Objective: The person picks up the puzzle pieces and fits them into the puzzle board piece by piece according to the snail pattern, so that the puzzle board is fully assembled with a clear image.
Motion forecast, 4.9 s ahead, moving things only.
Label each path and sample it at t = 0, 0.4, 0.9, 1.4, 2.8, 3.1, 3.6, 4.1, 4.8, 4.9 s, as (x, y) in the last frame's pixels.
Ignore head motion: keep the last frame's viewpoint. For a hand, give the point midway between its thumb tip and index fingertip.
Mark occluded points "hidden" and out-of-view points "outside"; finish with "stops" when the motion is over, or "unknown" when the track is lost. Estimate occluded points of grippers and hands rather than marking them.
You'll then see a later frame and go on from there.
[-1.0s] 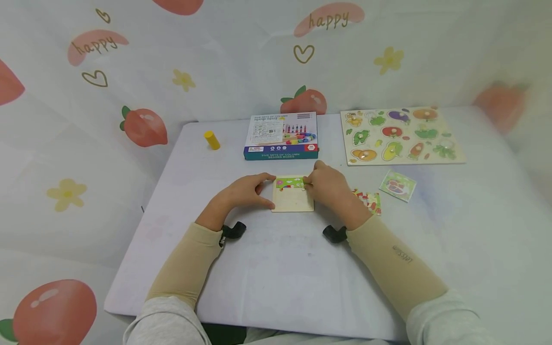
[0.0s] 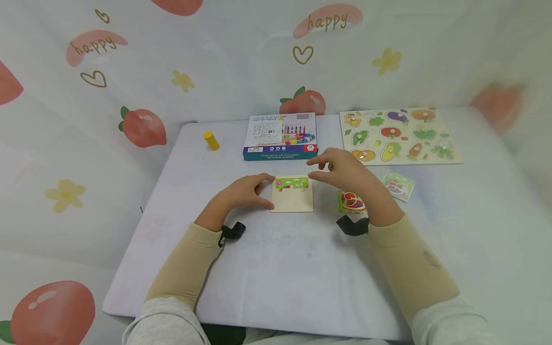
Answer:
green and red edge puzzle piece: (346, 196) (346, 196) (346, 196) (346, 196) (344, 195) (345, 195) (345, 195) (345, 193) (335, 178) (332, 175)
right hand: (307, 171) (314, 167) (317, 162) (336, 168) (346, 198) (347, 199) (347, 199) (346, 196) (335, 181) (334, 178)

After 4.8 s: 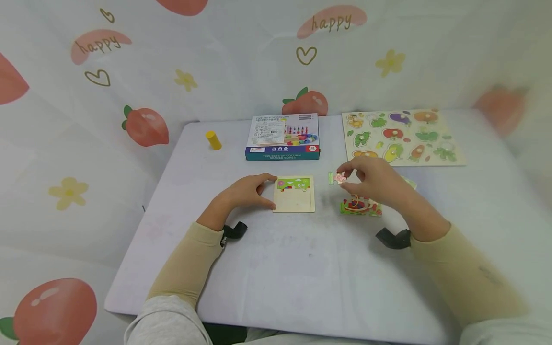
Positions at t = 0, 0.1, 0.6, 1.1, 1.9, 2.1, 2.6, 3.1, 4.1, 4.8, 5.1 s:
green and red edge puzzle piece: (337, 178) (335, 175) (322, 168) (298, 172) (282, 185) (283, 188) stops
right hand: (338, 181) (336, 178) (323, 170) (299, 174) (280, 186) (282, 190) (283, 194) (281, 196) (283, 189) (295, 168) (301, 166)

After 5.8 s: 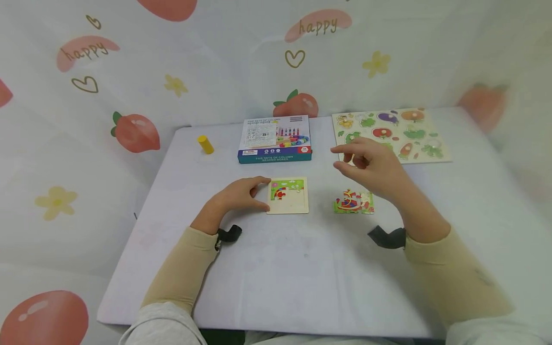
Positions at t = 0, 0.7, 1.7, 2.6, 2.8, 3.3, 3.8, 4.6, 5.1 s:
red snail-shell center puzzle piece: (352, 197) (352, 197) (350, 196) (351, 192) (352, 189) (357, 176) (344, 171) (299, 170) (285, 179)
right hand: (333, 160) (354, 175) (348, 197) (352, 194) (354, 189) (359, 177) (346, 169) (300, 171) (284, 179)

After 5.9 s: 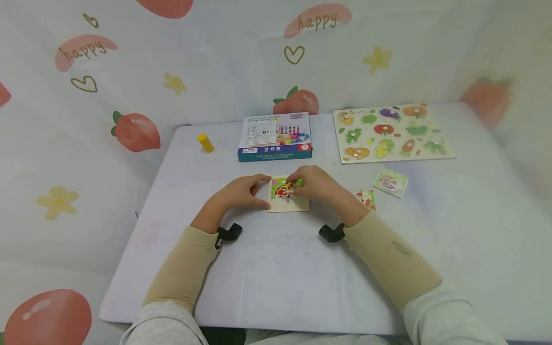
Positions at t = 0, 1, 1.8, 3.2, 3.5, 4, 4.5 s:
right hand: (287, 188) (286, 195) (283, 196) (327, 173) (342, 177) (365, 186) (369, 194)

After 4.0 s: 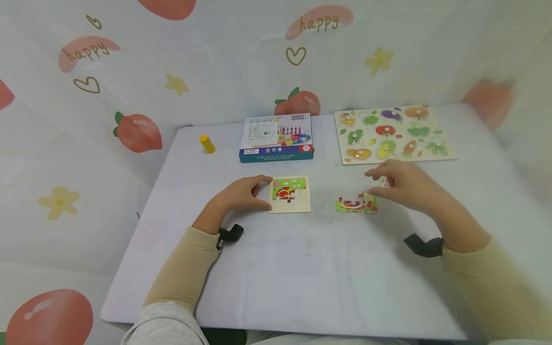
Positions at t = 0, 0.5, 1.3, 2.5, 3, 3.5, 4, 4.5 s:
light green snail-face puzzle piece: (368, 196) (368, 196) (368, 195) (339, 170) (311, 171) (298, 188) stops
right hand: (366, 187) (370, 195) (370, 199) (344, 172) (314, 173) (299, 189) (298, 196) (298, 195)

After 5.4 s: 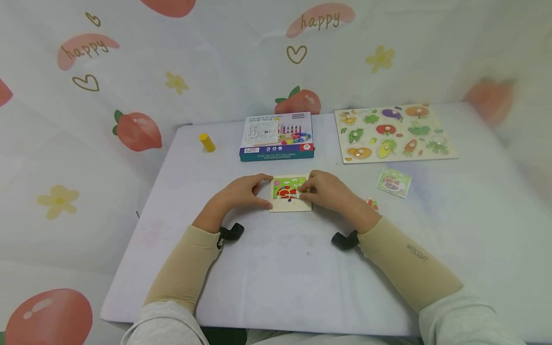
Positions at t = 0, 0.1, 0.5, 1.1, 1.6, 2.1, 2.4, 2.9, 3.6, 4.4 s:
right hand: (297, 196) (297, 196) (295, 196) (296, 193) (295, 188) (304, 174) (308, 170) (330, 168) (347, 192) (341, 206)

